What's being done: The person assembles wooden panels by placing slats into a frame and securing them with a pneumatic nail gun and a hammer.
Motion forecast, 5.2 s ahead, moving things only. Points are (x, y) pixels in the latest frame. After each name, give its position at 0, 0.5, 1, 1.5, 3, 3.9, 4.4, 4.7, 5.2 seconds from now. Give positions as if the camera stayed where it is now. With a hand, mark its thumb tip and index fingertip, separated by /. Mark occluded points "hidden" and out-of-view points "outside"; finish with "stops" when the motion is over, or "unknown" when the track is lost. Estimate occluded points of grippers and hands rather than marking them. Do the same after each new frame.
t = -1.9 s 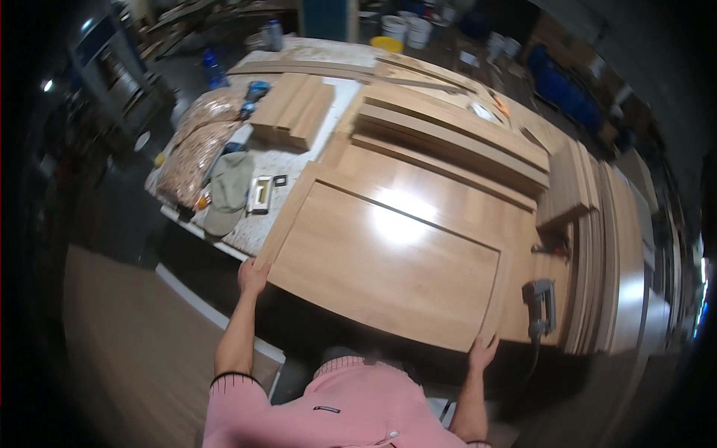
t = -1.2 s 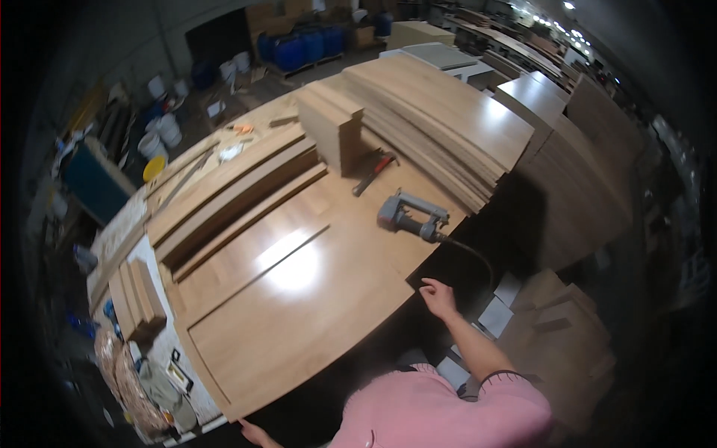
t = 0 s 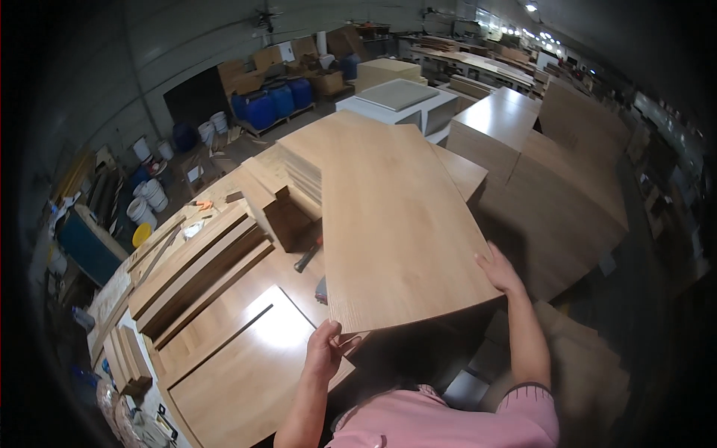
large wooden panel: (398, 230) (336, 295) (268, 385) (245, 397) (256, 389) (263, 392) stops
long wooden slat: (196, 263) (196, 263) (196, 263) (196, 263) (196, 263) (216, 332) (236, 353) (233, 344) (237, 328)
left hand: (333, 320)/(336, 324) (264, 362)/(274, 355) (201, 446)/outside outside outside (173, 353)/(176, 359) (195, 388)/(184, 371) (188, 387)/(179, 370) (201, 371)/(191, 356)
right hand: (479, 255)/(486, 241) (368, 351)/(356, 340) (371, 379)/(357, 373) (315, 396)/(321, 407) (353, 370)/(344, 345) (268, 367)/(266, 364) (295, 303)/(302, 291) (280, 297)/(289, 284) (272, 299)/(282, 291)

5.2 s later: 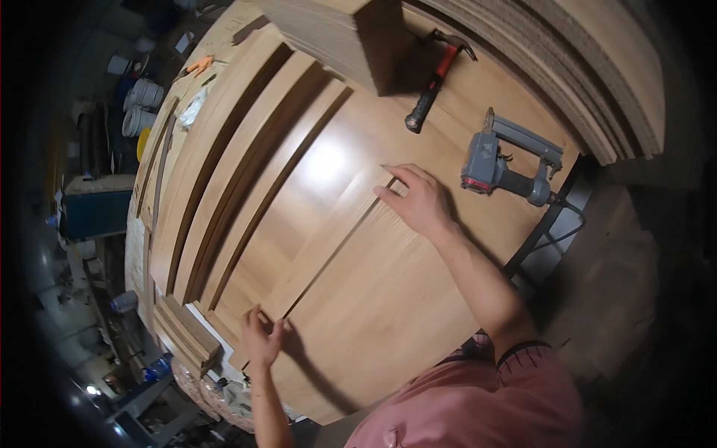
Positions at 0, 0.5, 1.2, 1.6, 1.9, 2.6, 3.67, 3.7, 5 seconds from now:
long wooden slat: (319, 246) (368, 180) (348, 198) (309, 259) (306, 272) (305, 278) (307, 275) (304, 277) (254, 330)
gray pneumatic nail gun: (510, 162) (510, 162) (510, 162) (510, 162) (503, 156) (432, 190) (415, 201) (420, 210) (303, 383)
left hand: (281, 323)/(259, 305) (353, 231)/(329, 204) (360, 227)/(332, 204) (362, 221)/(336, 199) (367, 219)/(343, 197) (373, 209)/(353, 194) (376, 205)/(355, 189) (376, 205)/(353, 190) (252, 357)/(238, 341)
right hand: (379, 189)/(390, 168) (386, 193)/(389, 173) (385, 191)/(389, 175) (407, 193)/(413, 156) (510, 195)/(506, 143) (433, 208)/(432, 197) (414, 221)/(411, 212) (414, 228)/(411, 219) (309, 396)/(287, 360)

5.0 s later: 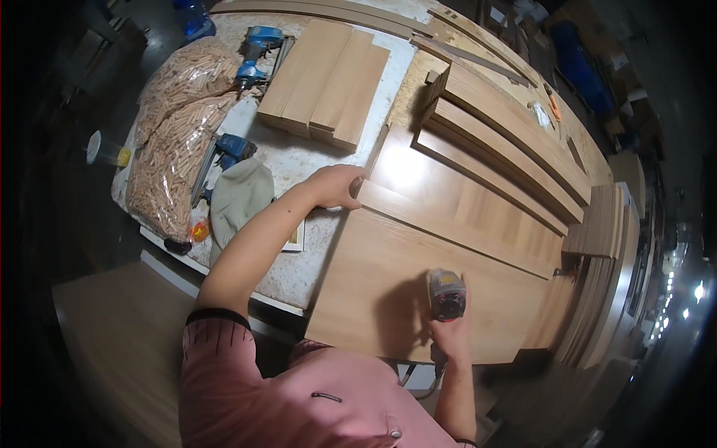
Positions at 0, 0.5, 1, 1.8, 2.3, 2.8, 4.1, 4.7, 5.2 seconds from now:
gray pneumatic nail gun: (446, 302) (411, 237) (411, 237) (457, 266) (457, 262) (500, 285) (514, 299) (528, 289) (529, 286)
left hand: (357, 206)/(365, 178) (363, 209)/(368, 181) (362, 209)/(369, 180) (421, 233)/(421, 210) (420, 233)/(421, 208) (447, 243)/(451, 220) (466, 248)/(471, 224) (488, 257)/(490, 236) (489, 257)/(491, 237)
right hand: (423, 315)/(462, 276) (398, 244)/(395, 232) (393, 238)/(393, 228) (446, 266)/(447, 255) (446, 260)/(449, 252) (494, 284)/(497, 277) (511, 297)/(514, 291) (529, 289)/(530, 284) (531, 287)/(529, 281)

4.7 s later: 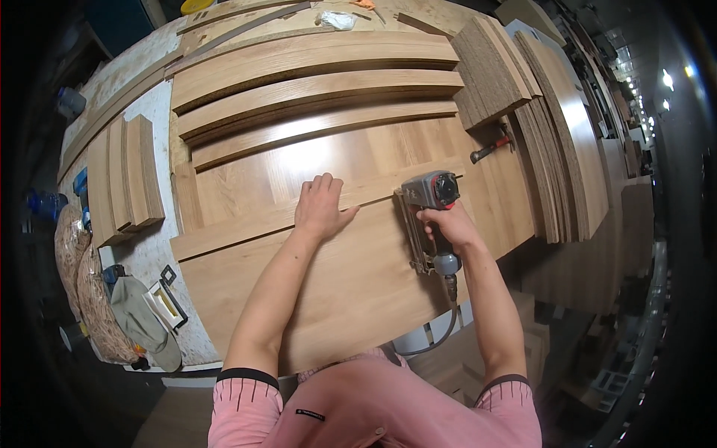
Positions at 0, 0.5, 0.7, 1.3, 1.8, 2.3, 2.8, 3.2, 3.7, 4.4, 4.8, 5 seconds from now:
gray pneumatic nail gun: (428, 211) (428, 207) (432, 205) (430, 206) (389, 262) (396, 258) (405, 272) (410, 267) (396, 264) stops
claw hammer with orange handle: (491, 148) (491, 148) (491, 148) (491, 148) (491, 148) (491, 148) (491, 148) (491, 148) (491, 148) (494, 160) (460, 132) (460, 134)
left hand: (354, 208)/(339, 185) (353, 208)/(339, 186) (354, 208)/(340, 186) (354, 208)/(340, 185) (241, 242)/(223, 220) (335, 200)/(324, 188) (422, 177)/(410, 165) (423, 175)/(410, 165) (434, 173)/(425, 163) (436, 173)/(429, 163) (425, 175)/(420, 172) (424, 176)/(420, 176)
right hand: (420, 215)/(420, 207) (420, 212)/(416, 204) (421, 207)/(420, 200) (419, 211)/(417, 201) (370, 281)/(382, 241) (372, 273)/(388, 235) (356, 290)/(362, 257) (353, 289)/(361, 255) (481, 166)/(487, 165) (503, 177)/(494, 177) (479, 129)/(468, 127) (475, 127)/(466, 126)

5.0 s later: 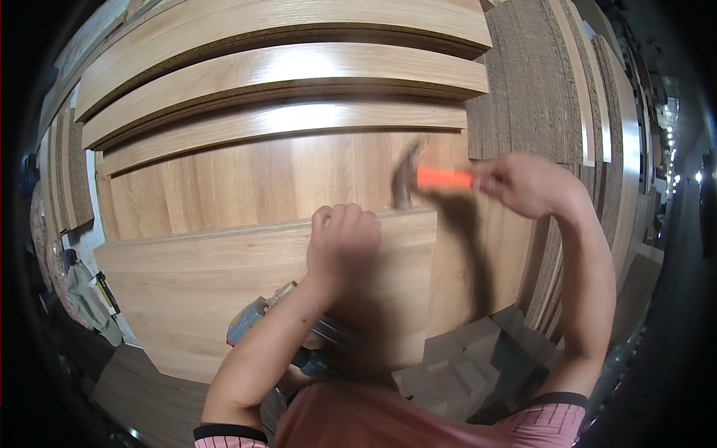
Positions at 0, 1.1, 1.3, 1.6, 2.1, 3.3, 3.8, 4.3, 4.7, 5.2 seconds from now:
short wooden slat: (57, 177) (57, 177) (57, 177) (57, 177) (57, 177) (57, 192) (139, 322) (137, 315) stops
gray pneumatic nail gun: (286, 333) (286, 333) (286, 333) (286, 333) (291, 321) (259, 322) (237, 346) stops
claw hammer with orange handle: (446, 178) (476, 249) stops
left hand: (370, 225)/(364, 223) (386, 246)/(378, 209) (385, 239)/(377, 201) (370, 255)/(355, 212) (151, 305)/(139, 295) (80, 234)/(66, 227) (182, 366)/(165, 353) (154, 314)/(131, 299) stops
right hand: (475, 178)/(463, 164) (443, 289)/(460, 270) (407, 282)/(423, 265) (416, 268)/(429, 254) (319, 326)/(332, 308) (270, 339)/(270, 327) (154, 325)/(139, 307) (133, 291)/(126, 270) stops

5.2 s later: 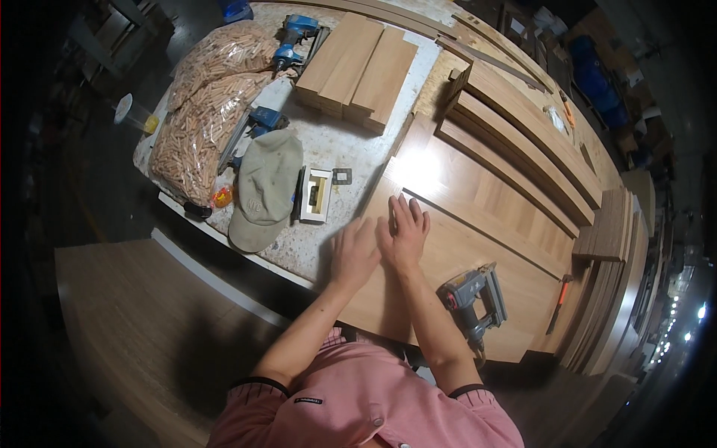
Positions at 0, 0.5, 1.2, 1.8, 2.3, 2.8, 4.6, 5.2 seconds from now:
short wooden slat: (364, 241) (368, 226) (369, 231) (366, 247) (368, 247) (369, 248) (365, 244) (361, 249)
gray pneumatic nail gun: (473, 300) (476, 299) (494, 248) (436, 190) (433, 186) (445, 192) (387, 300) (409, 264)
left hand: (376, 247)/(369, 219) (391, 210)/(373, 189) (395, 210)/(374, 189) (394, 206)/(378, 188) (393, 205)/(381, 187) (391, 207)/(379, 188) (360, 296)/(336, 277) (358, 293)/(333, 280)
right hand: (383, 221)/(395, 198) (453, 295)/(467, 282) (480, 272)/(491, 228) (435, 209)/(418, 179) (433, 210)/(417, 179) (444, 216)/(432, 177) (383, 327)/(365, 289) (402, 293)/(394, 264)

